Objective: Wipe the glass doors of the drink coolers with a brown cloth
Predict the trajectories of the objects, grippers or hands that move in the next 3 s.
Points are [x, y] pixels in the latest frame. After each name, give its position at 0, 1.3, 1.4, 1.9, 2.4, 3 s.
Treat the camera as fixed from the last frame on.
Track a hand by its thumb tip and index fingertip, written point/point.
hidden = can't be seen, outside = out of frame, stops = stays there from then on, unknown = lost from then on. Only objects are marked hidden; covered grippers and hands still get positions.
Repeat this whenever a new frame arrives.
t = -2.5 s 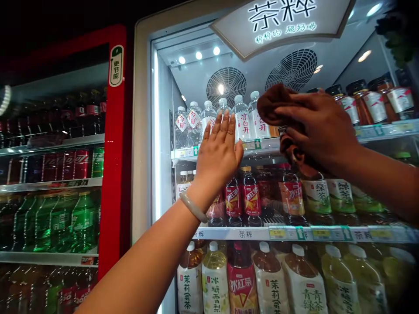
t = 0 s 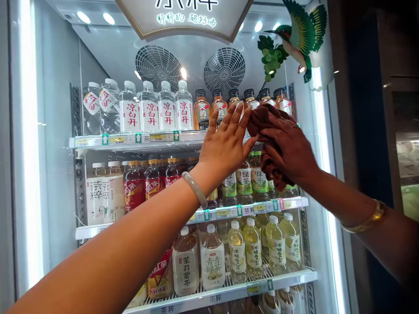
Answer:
brown cloth: [265, 126] [273, 138] [283, 147] [304, 152] [330, 159] [314, 172]
left hand: [254, 137]/[253, 108] [263, 162]/[258, 128] [264, 163]/[259, 130] [268, 169]/[261, 138] [280, 185]/[272, 157] [288, 200]/[280, 172]
right hand: [266, 143]/[259, 131] [280, 146]/[279, 140] [283, 153]/[282, 148] [299, 161]/[299, 154] [316, 170]/[320, 155] [307, 191]/[314, 175]

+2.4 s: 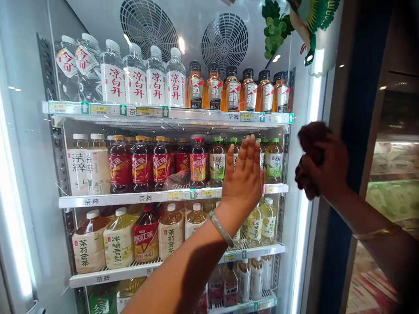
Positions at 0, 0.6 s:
brown cloth: [312, 148] [296, 160]
left hand: [262, 170]/[258, 142] [268, 185]/[264, 157]
right hand: [297, 158]/[304, 145] [287, 177]/[295, 162]

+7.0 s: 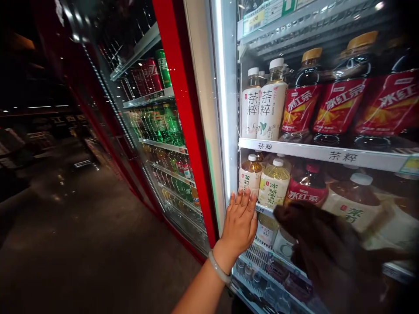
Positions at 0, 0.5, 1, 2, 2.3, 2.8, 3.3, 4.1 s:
brown cloth: hidden hidden [217, 156] outside outside [206, 129] [216, 175] [220, 195]
left hand: [250, 214]/[255, 194] [221, 194]/[221, 176] [218, 162]/[208, 146] [192, 12]/outside [190, 7]/outside [199, 128]/[191, 90] [204, 170]/[205, 147] [205, 198]/[204, 177]

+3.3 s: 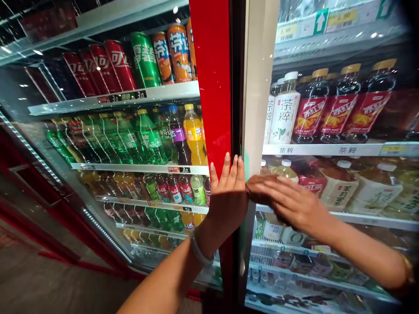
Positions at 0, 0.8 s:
brown cloth: [262, 190] [258, 213]
left hand: [239, 188]/[241, 161] [241, 223]/[241, 197]
right hand: [272, 203]/[257, 196] [259, 225]/[255, 211]

